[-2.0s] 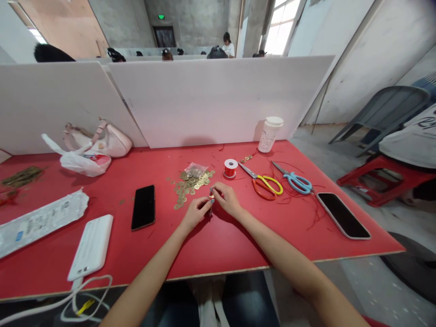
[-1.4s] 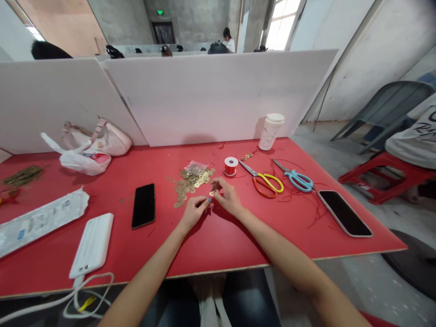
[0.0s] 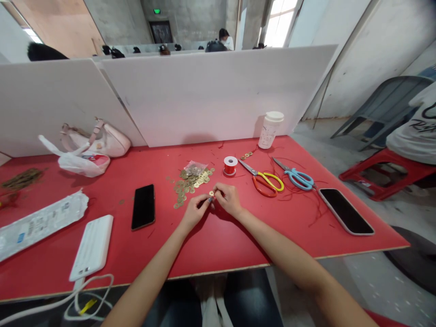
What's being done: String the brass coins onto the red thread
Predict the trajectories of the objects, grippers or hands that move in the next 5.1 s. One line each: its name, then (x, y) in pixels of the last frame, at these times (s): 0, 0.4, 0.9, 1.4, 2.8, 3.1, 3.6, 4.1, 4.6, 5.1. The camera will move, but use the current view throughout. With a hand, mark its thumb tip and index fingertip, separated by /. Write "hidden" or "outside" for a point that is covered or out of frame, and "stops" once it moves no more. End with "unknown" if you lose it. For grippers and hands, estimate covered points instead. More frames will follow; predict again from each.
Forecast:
brass coins strung on red thread: (211, 202) (211, 203) (212, 203) (215, 200) (220, 193) (222, 188) (217, 192) (213, 189) (213, 186) (212, 190)
left hand: (213, 199)/(213, 206) (214, 196)/(210, 207) (215, 197)/(214, 205) (217, 199)/(219, 201) (217, 199)/(217, 195) (219, 199)/(219, 199) (215, 197)/(214, 188) (213, 193)/(214, 193) (211, 191)/(211, 196) (206, 189)/(210, 189)
right hand: (217, 192)/(214, 197) (217, 192)/(215, 197) (220, 188)/(218, 192) (222, 187)/(220, 190) (227, 174)/(226, 184) (230, 171)/(230, 181) (220, 179)/(221, 188) (226, 177)/(226, 181) (226, 174)/(227, 177) (214, 185)/(216, 186)

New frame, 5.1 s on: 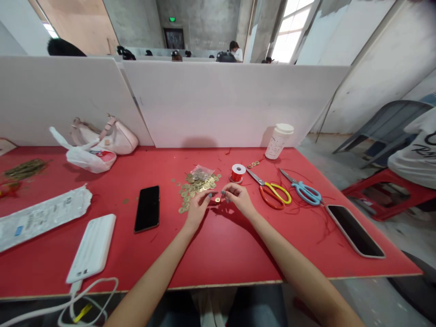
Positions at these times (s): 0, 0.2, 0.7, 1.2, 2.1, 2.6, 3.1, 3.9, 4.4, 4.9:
brass coins strung on red thread: (219, 196) (221, 201) (219, 203) (219, 230) (218, 231) (214, 224) (215, 225) (214, 229) stops
left hand: (213, 195)/(216, 194) (221, 200)/(222, 203) (218, 202)/(214, 202) (216, 224)/(213, 229) (223, 246)/(226, 225) (222, 242)/(226, 221) (220, 241)/(226, 221) (206, 228)/(209, 225) (211, 230)/(213, 231) (211, 231)/(215, 233)
right hand: (222, 191)/(223, 193) (222, 192)/(222, 192) (222, 195)/(221, 195) (215, 208)/(215, 205) (211, 208)/(210, 208) (237, 215)/(239, 219) (273, 232)/(274, 244) (234, 245)/(227, 245) (235, 236)/(228, 231) (225, 212)/(225, 194)

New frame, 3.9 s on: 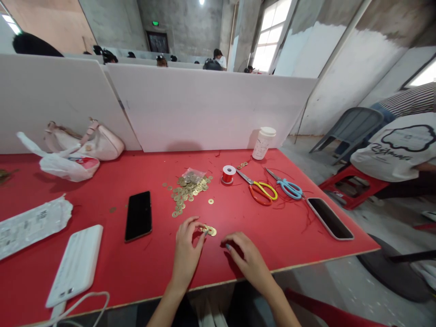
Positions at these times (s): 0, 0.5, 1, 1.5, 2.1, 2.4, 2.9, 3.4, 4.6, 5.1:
spool of red thread: (228, 174) (228, 174) (228, 174) (228, 174) (222, 175) (221, 164) stops
cut piece of red thread: (309, 221) (309, 221) (309, 221) (309, 221) (309, 221) (309, 221) hidden hidden (239, 264) (222, 231)
left hand: (201, 231)/(204, 228) (206, 232)/(208, 233) (207, 234)/(210, 235) (207, 234)/(212, 234) (206, 236)/(212, 237) (207, 237)/(213, 237) (207, 236)/(213, 236) (207, 234)/(212, 234) (225, 264)/(230, 266) (192, 235)/(197, 234)
right hand: (229, 245)/(223, 246) (230, 236)/(223, 232) (218, 213)/(217, 196) (223, 229)/(217, 210) (221, 176)/(220, 165) (222, 169)/(221, 156) (295, 203)/(293, 196) unknown

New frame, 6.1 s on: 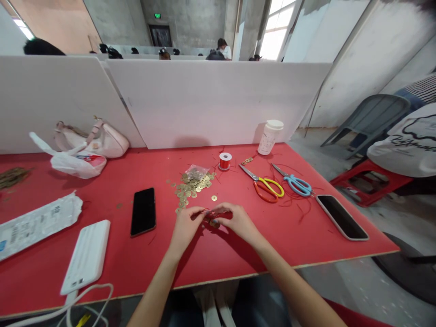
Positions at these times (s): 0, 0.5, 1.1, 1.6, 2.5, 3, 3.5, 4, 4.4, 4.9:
brass coins strung on red thread: (213, 223) (216, 226) (216, 233) (217, 226) (219, 227) (217, 225) (212, 222) (219, 224) (220, 228) (219, 237)
cut piece of red thread: (208, 212) (212, 212) (212, 216) (213, 215) (214, 215) (215, 214) (215, 213) (215, 217) (220, 217) (219, 217)
left hand: (207, 211)/(210, 215) (210, 212)/(210, 216) (209, 211)/(212, 215) (215, 216)/(213, 210) (219, 225)/(214, 214) (215, 223)/(209, 211) (211, 220)/(207, 211) (213, 225)/(213, 216) (213, 227)/(216, 219) (215, 230)/(215, 230)
right hand: (216, 219)/(212, 214) (218, 217)/(219, 218) (223, 220)/(219, 223) (222, 220)/(219, 222) (221, 220)/(220, 222) (225, 215)/(219, 214) (217, 226)/(212, 218) (215, 228)/(213, 219) (222, 230)/(217, 222) (218, 232)/(211, 237)

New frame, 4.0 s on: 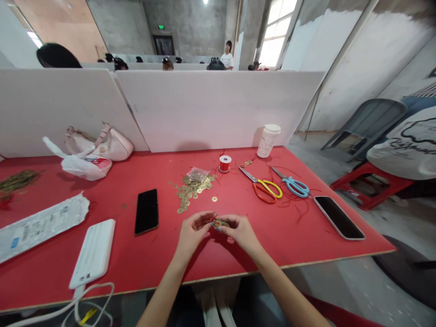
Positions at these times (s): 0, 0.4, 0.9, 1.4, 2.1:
brass coins strung on red thread: (219, 223) (220, 227) (219, 236) (216, 238) (220, 235)
left hand: (214, 224)/(213, 216) (213, 226)/(216, 218) (215, 230)/(215, 229) (213, 225)/(211, 231) (216, 219)/(216, 226)
right hand: (216, 227)/(214, 219) (222, 229)/(217, 221) (218, 231)/(211, 236) (222, 232)/(216, 232) (228, 221)/(224, 226)

